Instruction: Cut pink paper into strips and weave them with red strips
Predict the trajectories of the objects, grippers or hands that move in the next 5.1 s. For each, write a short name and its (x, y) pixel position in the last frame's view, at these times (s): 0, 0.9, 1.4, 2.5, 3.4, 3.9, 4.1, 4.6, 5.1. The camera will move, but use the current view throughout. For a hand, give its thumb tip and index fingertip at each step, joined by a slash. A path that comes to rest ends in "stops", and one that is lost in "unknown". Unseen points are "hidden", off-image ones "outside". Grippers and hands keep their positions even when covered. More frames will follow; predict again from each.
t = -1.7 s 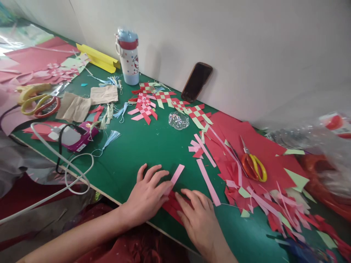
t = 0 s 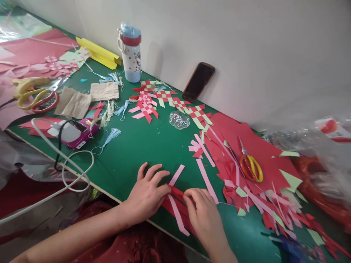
folded pink paper strip: (174, 183) (175, 179) (174, 178) (176, 180) (174, 213) (170, 204) (171, 203) (181, 209) (170, 219)
folded red paper strip: (179, 194) (193, 190) (186, 191) (208, 154) (214, 155) stops
left hand: (166, 191)/(168, 192) (170, 192)/(173, 180) (169, 192)/(170, 185) (168, 192)/(169, 181) (163, 186)/(168, 177) (163, 186)/(168, 180) (162, 187)/(167, 183) (166, 190)/(167, 193) (164, 189)/(166, 193)
right hand: (187, 195)/(185, 199) (217, 205)/(205, 179) (194, 198)/(191, 192) (196, 173)/(200, 160) (179, 212)/(174, 215) (176, 206)/(171, 214) (178, 204)/(174, 210) (200, 188)/(195, 180) (216, 170)/(219, 167)

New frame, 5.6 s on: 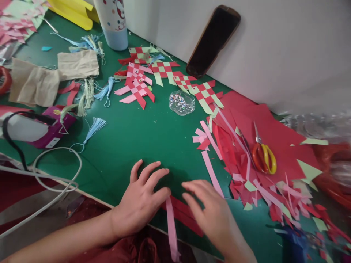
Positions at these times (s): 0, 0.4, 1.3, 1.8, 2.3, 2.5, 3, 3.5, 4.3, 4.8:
folded pink paper strip: (171, 226) (165, 225) (177, 225) (184, 211) (183, 183) (183, 185) (175, 182) (178, 175) stops
folded red paper strip: (226, 148) (226, 148) (226, 148) (226, 141) (207, 172) (199, 173) (201, 178) (208, 191) (194, 174) (185, 187)
left hand: (164, 191)/(165, 194) (162, 188)/(164, 189) (165, 190)/(165, 193) (167, 191)/(166, 191) (167, 191)/(170, 186) (167, 192)/(170, 186) (167, 191)/(168, 182) (167, 191)/(166, 190) (168, 193)/(172, 181) (167, 191)/(170, 181)
right hand: (188, 191)/(182, 187) (178, 211)/(167, 213) (219, 173)/(220, 164) (229, 155)/(227, 155) (203, 191)/(201, 193) (201, 191)/(199, 193) (201, 197)/(197, 198) (221, 220)/(219, 223) (202, 188)/(202, 193) (197, 201)/(198, 207)

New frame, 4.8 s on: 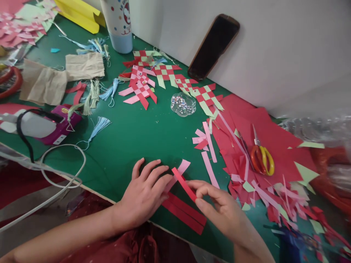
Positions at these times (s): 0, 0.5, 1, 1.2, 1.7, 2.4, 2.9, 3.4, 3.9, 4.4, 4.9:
folded red paper strip: (185, 186) (184, 199) (174, 193) (174, 193) (171, 192) (170, 189) (173, 193) (174, 191) (176, 191) (184, 198) (182, 198)
left hand: (168, 189)/(171, 179) (168, 189)/(169, 183) (167, 189)/(169, 185) (168, 190)/(169, 185) (167, 190)/(169, 186) (156, 214)/(166, 201) (156, 213)/(167, 198) (154, 215)/(162, 205) (155, 217)/(163, 203) (153, 228)/(167, 198) (157, 231)/(170, 196)
right hand: (197, 198)/(198, 204) (194, 205)/(194, 212) (182, 208)/(175, 193) (184, 209)/(176, 195) (176, 214)/(171, 197) (175, 213)/(170, 197) (174, 220)/(168, 208) (176, 221)/(169, 208) (178, 220)/(170, 208) (200, 227)/(193, 216) (179, 168)/(182, 155)

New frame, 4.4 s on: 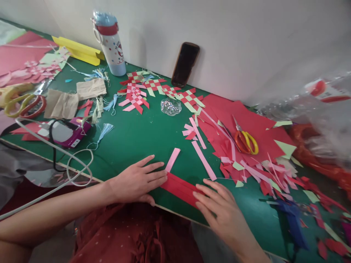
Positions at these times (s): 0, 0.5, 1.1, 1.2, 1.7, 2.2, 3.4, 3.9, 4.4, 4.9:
folded pink paper strip: (172, 161) (171, 161) (170, 171) (167, 170) (168, 169) (170, 155) (168, 178) (172, 168) (167, 158) (164, 155)
folded red paper strip: (184, 184) (182, 184) (182, 184) (182, 184) (182, 184) (175, 182) (184, 189) (179, 183) (174, 178) (169, 173)
left hand: (157, 206)/(167, 180) (160, 207)/(169, 178) (160, 204)/(167, 174) (160, 203)/(166, 175) (161, 198)/(166, 178) (161, 196)/(167, 176) (161, 176)/(157, 181) (166, 189)/(156, 184) (153, 187)/(158, 183) (155, 185)/(160, 182)
right hand: (198, 201)/(191, 193) (174, 155)/(175, 145) (178, 182)/(176, 185) (179, 185)/(175, 188) (182, 191)/(175, 190) (171, 169)/(167, 158) (181, 189)/(171, 183) (170, 175)/(168, 178) (167, 166)/(167, 155) (174, 179)/(171, 167)

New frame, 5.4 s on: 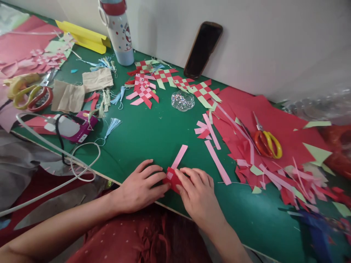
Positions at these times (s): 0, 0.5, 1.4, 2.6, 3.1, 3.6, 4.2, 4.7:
folded red paper strip: (174, 172) (177, 174) (173, 170) (184, 178) (185, 179) (188, 179) (196, 183) (195, 183)
left hand: (162, 189)/(169, 186) (162, 189)/(168, 185) (162, 185)/(169, 185) (167, 189)/(181, 164) (170, 183)/(180, 164) (169, 183)/(180, 165) (169, 182)/(179, 165) (167, 188)/(175, 175)
right hand: (180, 183)/(174, 171) (182, 181)/(178, 171) (182, 171)/(168, 164) (178, 201)/(175, 188) (182, 200)/(177, 189) (190, 198)/(190, 181) (175, 192)/(175, 177) (177, 192)/(175, 179)

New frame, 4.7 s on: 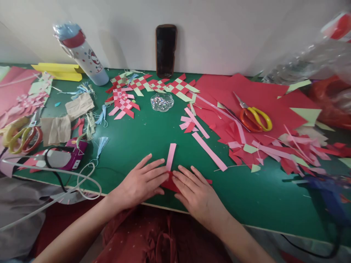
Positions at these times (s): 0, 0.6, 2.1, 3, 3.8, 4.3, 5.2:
folded red paper strip: (190, 178) (176, 175) (171, 173) (190, 178) (190, 181) stops
left hand: (164, 190)/(169, 175) (159, 207)/(165, 193) (166, 209)/(168, 187) (169, 205)/(168, 188) (171, 198)/(174, 182) (170, 198)/(174, 181) (168, 201)/(173, 181)
right hand: (174, 191)/(170, 179) (181, 178)/(174, 170) (179, 172)/(174, 173) (199, 186)/(194, 180) (216, 183)/(209, 177) (191, 194)/(185, 180) (172, 212)/(173, 184)

